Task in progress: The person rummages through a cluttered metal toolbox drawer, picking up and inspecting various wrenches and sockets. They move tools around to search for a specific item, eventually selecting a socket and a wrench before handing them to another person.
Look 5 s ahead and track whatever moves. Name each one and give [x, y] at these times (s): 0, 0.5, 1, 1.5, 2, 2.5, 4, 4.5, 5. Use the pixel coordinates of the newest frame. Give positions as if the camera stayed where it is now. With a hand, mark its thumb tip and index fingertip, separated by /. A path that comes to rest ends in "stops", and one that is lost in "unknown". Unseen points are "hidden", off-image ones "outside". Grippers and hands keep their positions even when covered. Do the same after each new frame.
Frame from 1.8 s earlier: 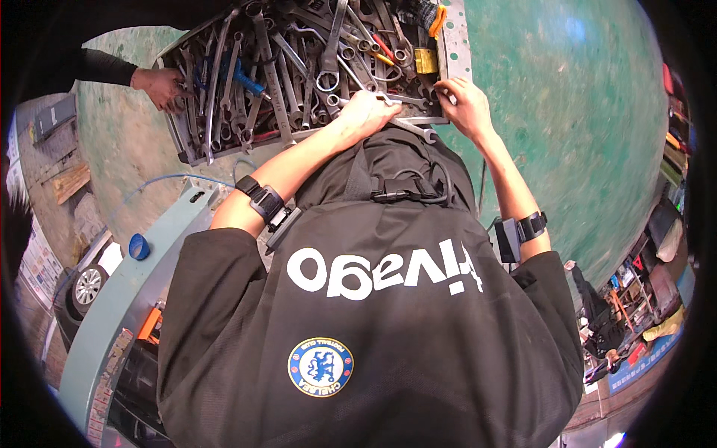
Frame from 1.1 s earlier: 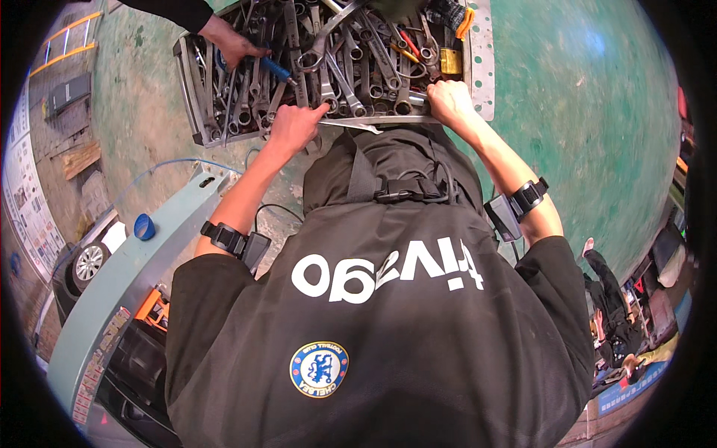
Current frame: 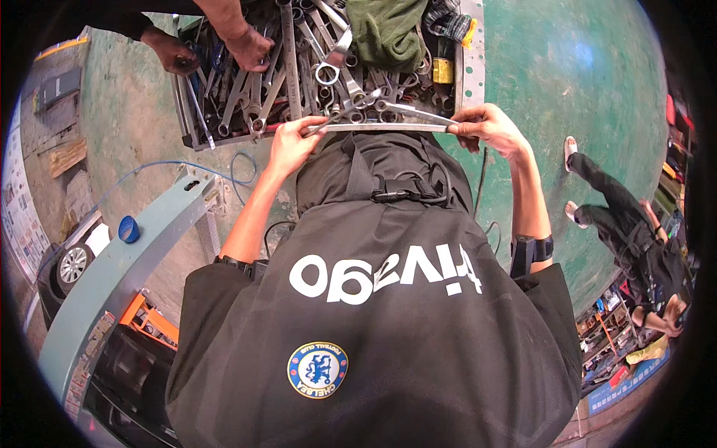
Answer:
medium steel combination wrench: [334, 119] [379, 96] [347, 96] [317, 101] [356, 114] [369, 119] [287, 165] [289, 154] [280, 137]
slim silver combination wrench: [420, 113] [399, 132] [388, 125] [338, 101] hidden hidden hidden hidden hidden
left hand: [323, 132]/[325, 122] [365, 117]/[372, 148] [352, 128]/[350, 136] [333, 127]/[330, 122] [346, 142]/[331, 131] [353, 138]/[342, 131] [293, 177]/[292, 190] [291, 162]/[288, 178] [284, 145]/[285, 155]
right hand: [449, 130]/[452, 135] [443, 91]/[429, 126] [425, 119]/[427, 125] [436, 76]/[437, 50] [420, 104]/[433, 69] [424, 112]/[427, 80] [379, 105]/[366, 93] [402, 100]/[393, 90] [366, 119]/[348, 104]

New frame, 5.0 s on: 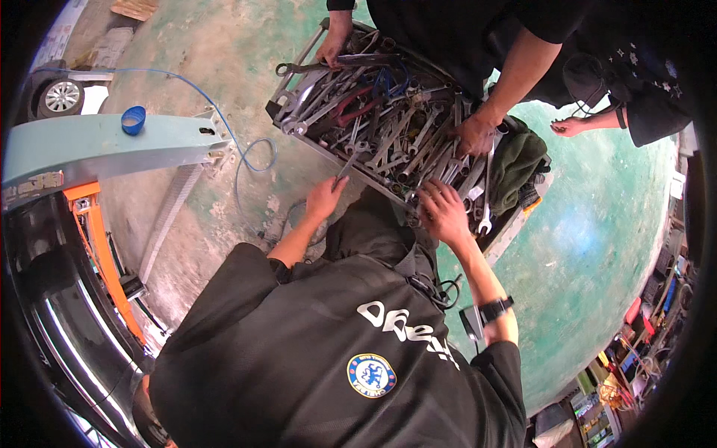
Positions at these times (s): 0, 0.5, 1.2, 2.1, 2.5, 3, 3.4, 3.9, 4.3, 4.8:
medium steel combination wrench: [345, 169] [336, 179] [315, 163] [336, 103] [375, 129] [368, 145] [351, 145] [297, 80] [306, 76] [317, 87]
large silver combination wrench: hidden hidden hidden [356, 76] [372, 88] [371, 101] [361, 116] [363, 119] [367, 121] [359, 124]
left hand: [346, 179]/[336, 185] [338, 187]/[328, 192] [317, 166]/[306, 170] [328, 111]/[321, 108] [364, 137]/[359, 129] [365, 153]/[361, 142] [347, 152]/[340, 143] [294, 85]/[286, 89] [305, 81]/[295, 90] [317, 94]/[305, 100]
right hand: [427, 211]/[425, 192] [436, 219]/[439, 211] [438, 214]/[439, 204] [421, 156]/[435, 152] [431, 146]/[436, 144] [367, 120]/[353, 92] [372, 124]/[362, 92] [377, 130]/[376, 101] [386, 130]/[375, 107] [382, 132]/[367, 110]

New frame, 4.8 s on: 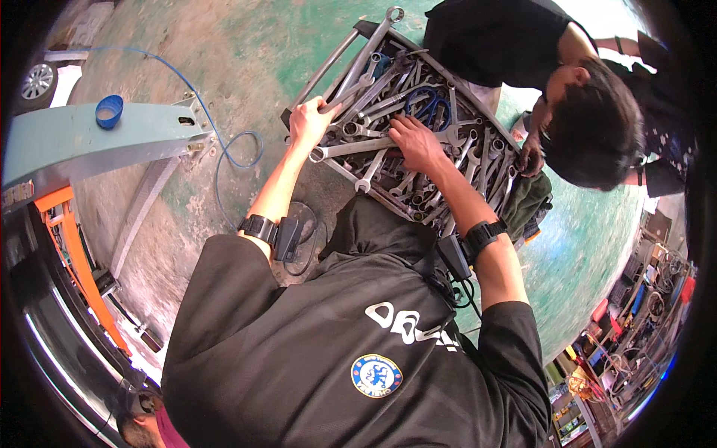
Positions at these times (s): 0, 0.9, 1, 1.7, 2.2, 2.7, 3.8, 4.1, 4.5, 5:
medium steel combination wrench: [341, 99] [346, 104] [346, 104] [355, 103] [364, 111] [366, 109] [395, 135] [406, 157] [398, 163] [354, 83]
large silver combination wrench: [381, 144] [379, 188] [380, 188] [412, 189] [506, 189] [517, 235] [508, 235] stops
red-handled pliers: hidden [391, 170] [391, 171] [455, 202] [500, 226] [497, 242] [482, 243] [485, 243] [487, 236] [487, 235]
blue-handled scissors: [428, 109] [449, 141] [447, 147] stops
steel ring-end wrench: hidden [398, 183] [399, 182] [450, 205] [487, 222] [472, 237] [456, 227] stops
left hand: [341, 108]/[324, 112] [340, 114]/[327, 113] [340, 113]/[327, 113] [346, 113]/[337, 106] [361, 121]/[348, 116] [363, 117]/[354, 109] [388, 152]/[375, 142] [393, 181]/[381, 170] [387, 173]/[376, 165] [354, 94]/[344, 93]
right hand: [405, 156]/[392, 132] [409, 199]/[414, 173] [407, 198]/[415, 171] [453, 210]/[455, 180] [490, 242]/[499, 220] [493, 247]/[492, 242] [469, 244]/[473, 263] [471, 245]/[479, 263] [471, 245]/[488, 256] [472, 244]/[486, 252]

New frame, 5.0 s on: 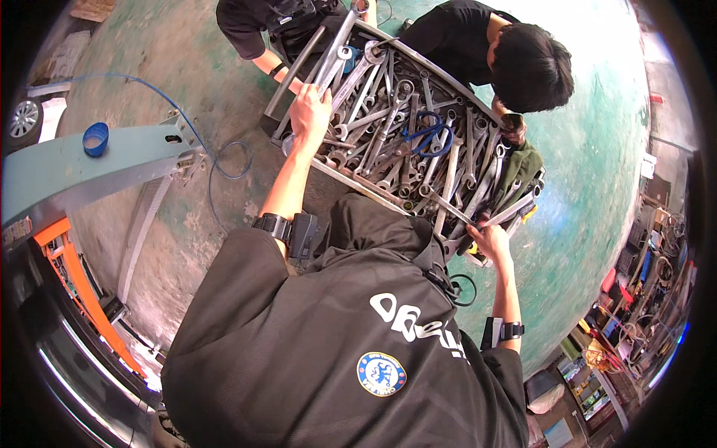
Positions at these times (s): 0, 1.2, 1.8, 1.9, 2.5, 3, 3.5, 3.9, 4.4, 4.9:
medium steel combination wrench: [328, 81] [368, 132] [362, 81] [363, 85] [430, 168] [438, 178] [386, 123] [360, 91] [358, 114] [396, 138]
blue air blow gun: [351, 59] [351, 59] [364, 63] [365, 62] [439, 139] [448, 150] [392, 102] [365, 79] stops
steel ring-end wrench: [454, 211] [454, 210] [455, 208] [455, 209] [456, 208] [462, 208] [461, 206] [457, 205] [459, 200] [470, 195]
left hand: [329, 92]/[320, 92] [359, 138]/[348, 136] [351, 90]/[346, 84] [351, 91]/[347, 86] [404, 163]/[406, 155] [414, 174]/[417, 162] [367, 126]/[362, 123] [343, 93]/[343, 85] [359, 122]/[345, 121] [402, 151]/[387, 158]
right hand: [468, 228]/[484, 235] [470, 226]/[483, 237] [471, 224]/[481, 237] [471, 224]/[481, 236] [472, 224]/[476, 231] [473, 223]/[478, 234] [474, 224]/[476, 234] [470, 225]/[475, 229] [469, 233]/[470, 241] [458, 223]/[467, 228]

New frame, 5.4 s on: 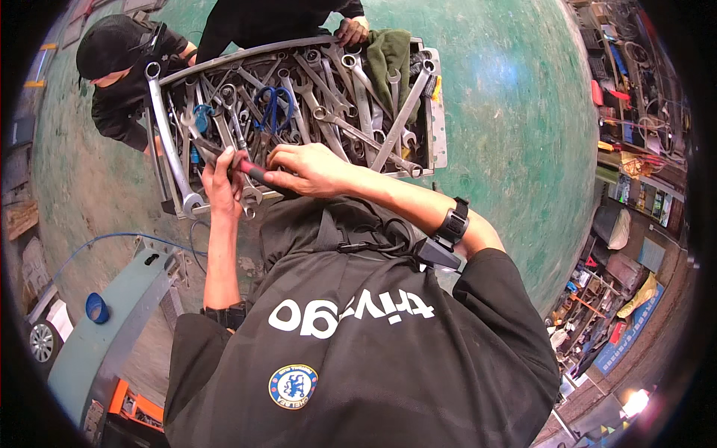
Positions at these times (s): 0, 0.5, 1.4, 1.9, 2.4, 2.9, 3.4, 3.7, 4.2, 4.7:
medium steel combination wrench: [205, 151] [220, 151] [245, 151] [277, 154] [204, 186] [176, 155] [196, 130] [196, 123] [191, 122] [181, 124]
large silver combination wrench: [401, 120] [410, 113] [392, 130] [317, 158] [198, 178] [199, 175] [209, 166] [210, 159] [204, 161] [201, 163]
red-handled pliers: [244, 167] [197, 183] [221, 171] stops
olive green rag: [388, 63] [388, 63] [388, 63] [388, 63] [388, 63] [388, 63] [394, 71] [387, 72] [368, 77] [368, 77]
shiny chrome combination wrench: hidden hidden hidden hidden hidden hidden hidden [401, 141] [394, 142] [386, 143]
left hand: [227, 148]/[235, 152] [174, 157]/[175, 170] [252, 144]/[248, 160] [301, 137]/[296, 146] [201, 162]/[196, 164] [195, 154]/[194, 155] [209, 140]/[201, 142] [209, 136]/[200, 140] [205, 136]/[190, 132] [199, 134]/[185, 133]
right hand: [272, 180]/[279, 167] [368, 144]/[382, 127] [370, 151]/[382, 123] [316, 195]/[311, 142] [364, 139]/[374, 125] [380, 123]/[412, 97] [376, 128]/[386, 123] [341, 130]/[352, 125] [376, 133]/[383, 121] [391, 147]/[403, 141]

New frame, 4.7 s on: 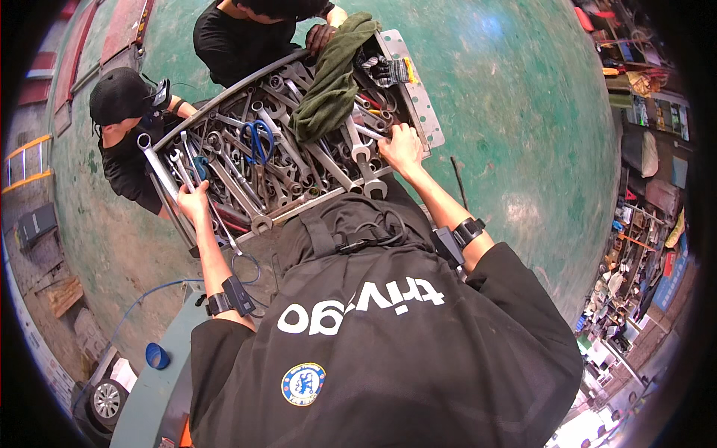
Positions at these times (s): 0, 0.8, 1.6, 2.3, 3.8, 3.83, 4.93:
medium steel combination wrench: [186, 177] [300, 157] [324, 144] [238, 232] [269, 153] [263, 151] [214, 191]
shiny chrome combination wrench: [379, 137] [376, 132] [366, 172] [233, 235] hidden hidden hidden
long heavy combination wrench: [360, 157] [360, 157] [360, 157] [360, 157] [324, 152] [309, 156] [216, 194]
left hand: [205, 181]/[193, 183] [305, 164]/[294, 178] [330, 161]/[330, 167] [236, 217]/[236, 218] [279, 160]/[292, 166] [273, 160]/[288, 161] [220, 182]/[213, 194]
right hand: [384, 140]/[394, 130] [382, 136]/[382, 125] [396, 181]/[389, 172] [372, 170]/[374, 163] [387, 205]/[384, 183] [366, 207]/[364, 182] [339, 184]/[349, 166]

